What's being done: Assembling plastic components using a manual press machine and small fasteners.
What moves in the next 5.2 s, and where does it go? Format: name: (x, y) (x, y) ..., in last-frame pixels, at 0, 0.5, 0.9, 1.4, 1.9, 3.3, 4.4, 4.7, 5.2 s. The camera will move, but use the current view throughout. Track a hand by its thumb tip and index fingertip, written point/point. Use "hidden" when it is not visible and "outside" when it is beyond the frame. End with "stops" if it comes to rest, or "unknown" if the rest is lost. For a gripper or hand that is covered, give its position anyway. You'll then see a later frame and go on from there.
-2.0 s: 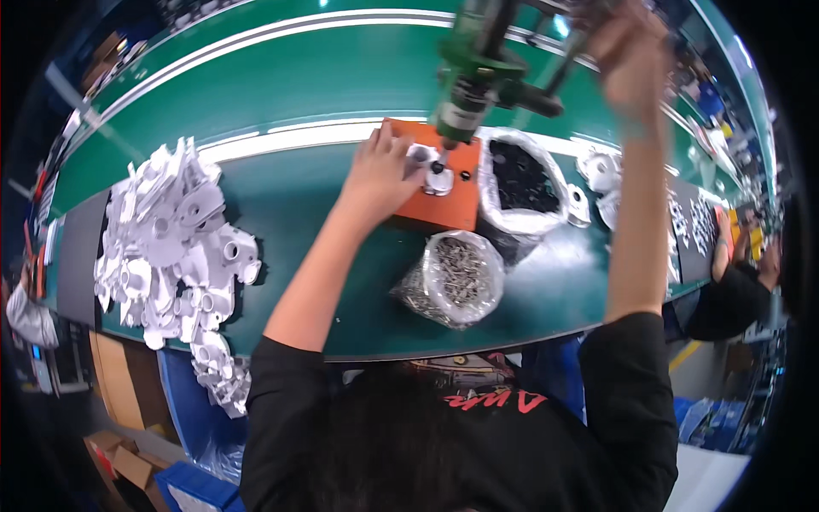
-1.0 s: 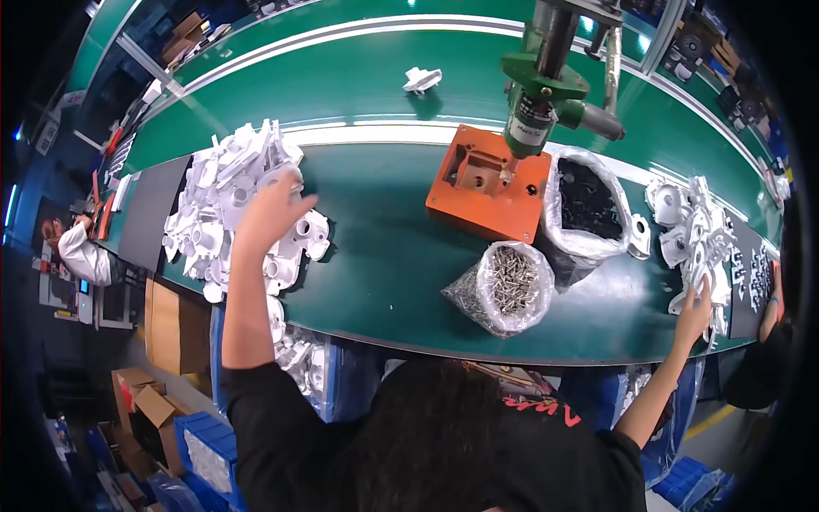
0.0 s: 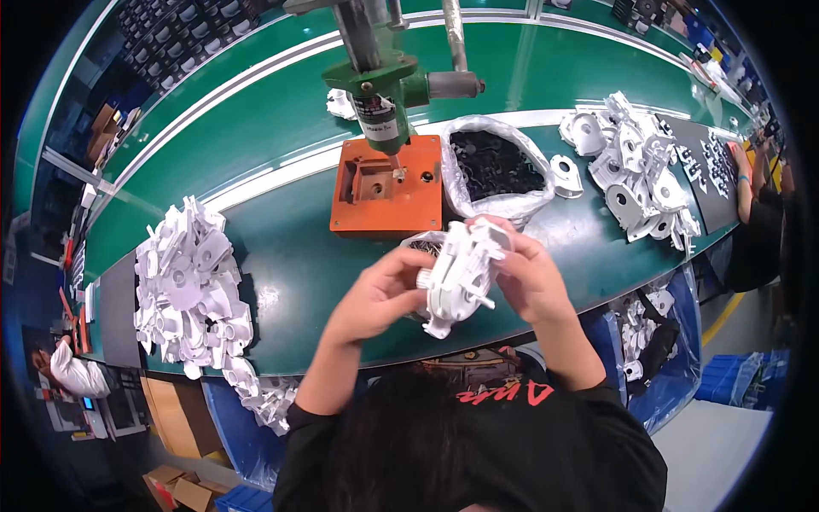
white plastic housing with tube socket: (445, 282) (456, 282) (458, 287) (469, 290) (429, 285) (386, 174) (377, 179) stops
white plastic cover with pegs: (476, 262) (480, 277) (478, 277) (483, 286) (451, 276) hidden hidden hidden hidden
small black plastic cap: hidden hidden hidden hidden hidden (458, 149) (401, 174) stops
left hand: (419, 290)/(428, 259) (440, 288)/(448, 254) (443, 292)/(443, 258) (456, 302)/(455, 270) (392, 298)/(404, 239) (369, 199)/(371, 190) (381, 203)/(382, 191) (381, 203)/(382, 192) unknown
right hand: (500, 250)/(478, 225) (495, 264)/(473, 251) (494, 260)/(470, 244) (496, 261)/(468, 245) (473, 273)/(452, 243) (468, 152)/(459, 146) (406, 175)/(404, 167) (409, 197)/(401, 179) (458, 266)/(455, 259)

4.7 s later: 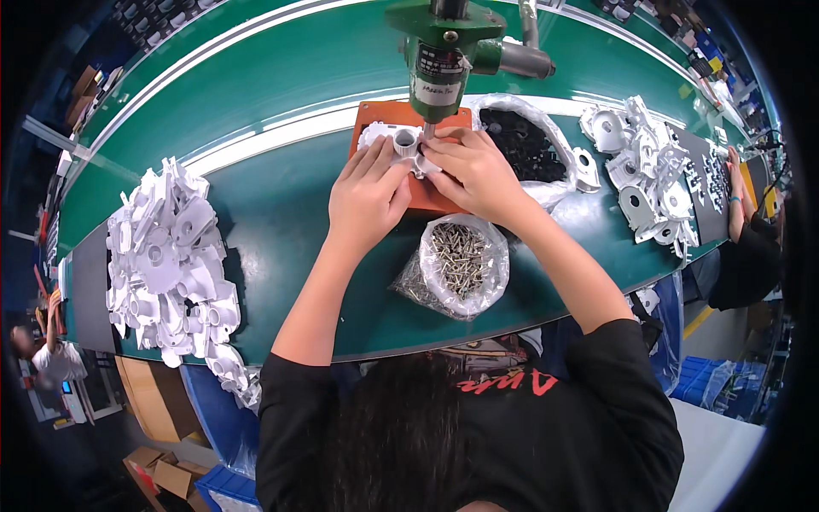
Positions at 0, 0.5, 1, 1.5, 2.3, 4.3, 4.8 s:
metal press lever: (529, 22) (529, 22) (529, 22) (529, 22) (529, 22) (626, 2) (542, 154)
small metal rivet: hidden hidden (469, 254) (470, 257) (436, 141) hidden hidden
right hand: (433, 171)/(426, 151) (483, 253)/(481, 245) (481, 256)/(476, 251) (481, 257)/(478, 250) (432, 137)/(440, 139) unknown

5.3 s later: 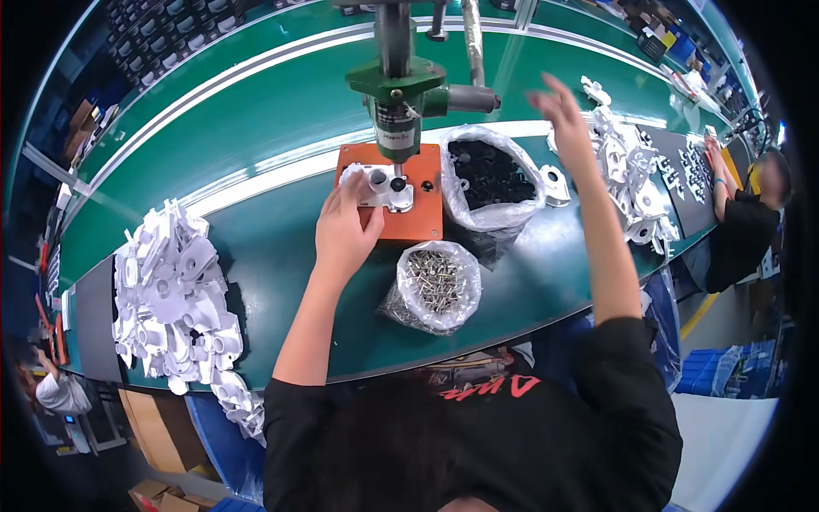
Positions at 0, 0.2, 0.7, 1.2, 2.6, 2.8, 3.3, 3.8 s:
white plastic housing with tube socket: (379, 187) (387, 185) (328, 137) (321, 125) stops
white plastic housing with tube socket: hidden hidden hidden hidden (236, 353) (300, 304) (472, 294) (464, 298)
white plastic cover with pegs: (640, 232) (640, 232) (640, 232) (640, 232) (641, 223) (628, 231) (512, 300) (504, 308)
small white plastic cover with round hole: (554, 184) (554, 184) (567, 211) (570, 188) stops
left hand: (377, 205)/(361, 174) (385, 193)/(372, 165) (322, 139)/(306, 127) (261, 231)/(239, 207) (219, 342)/(223, 341) (273, 304)/(275, 285) (456, 277)/(463, 279) (445, 273)/(453, 273)
right hand: (538, 106)/(540, 81) (549, 219)/(548, 204) (554, 240)/(552, 229) (598, 226)/(610, 205) (644, 217)/(638, 205) (631, 222)/(623, 206) (508, 320)/(506, 282) (486, 336)/(500, 269)

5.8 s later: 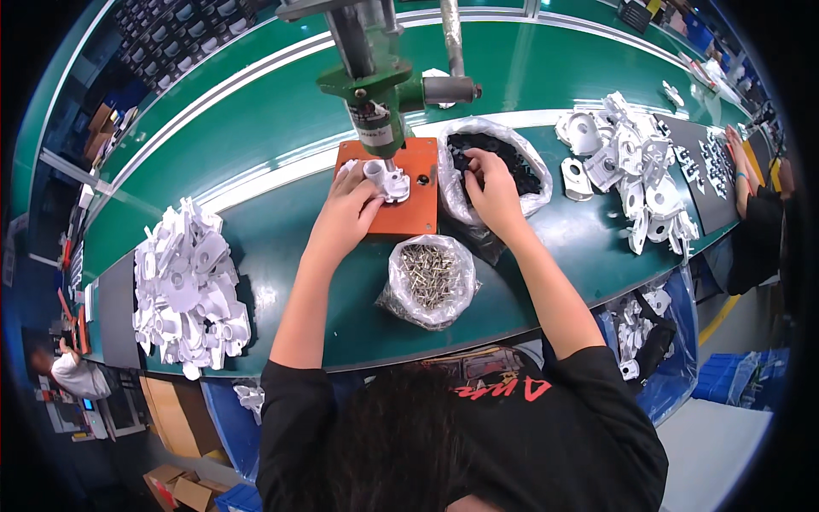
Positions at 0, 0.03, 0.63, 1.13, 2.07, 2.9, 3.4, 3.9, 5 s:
small black plastic cap: (462, 161) (462, 161) (400, 173) stops
small metal rivet: hidden hidden hidden hidden hidden hidden (431, 266) (434, 264) (401, 211)
right hand: (470, 171)/(469, 159) (471, 171)/(469, 158) (404, 174)/(406, 164) (411, 175)/(406, 167) (402, 185)/(401, 169) (440, 202)/(434, 197) (438, 268)/(435, 260) (442, 264)/(439, 258) (411, 211)/(405, 206)

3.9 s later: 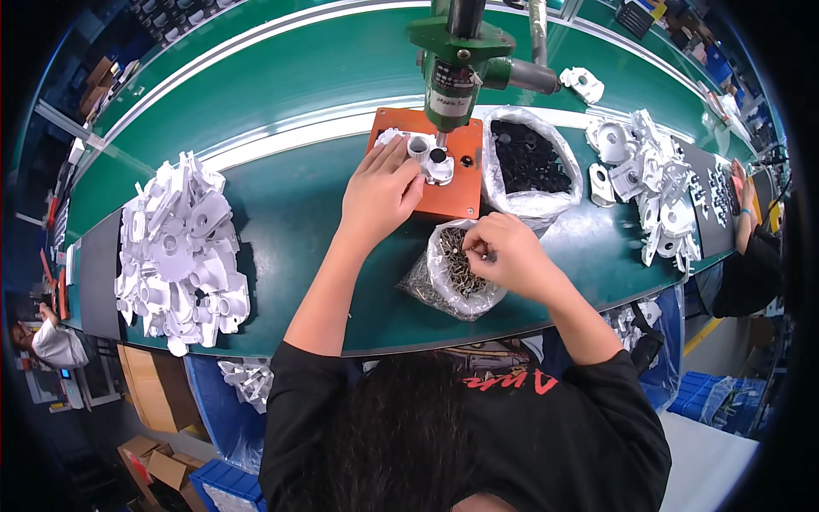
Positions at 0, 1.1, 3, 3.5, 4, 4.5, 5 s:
small metal rivet: (468, 251) (438, 190) stops
right hand: (476, 252)/(476, 245) (449, 192)/(442, 186) (453, 194)/(446, 190) unknown

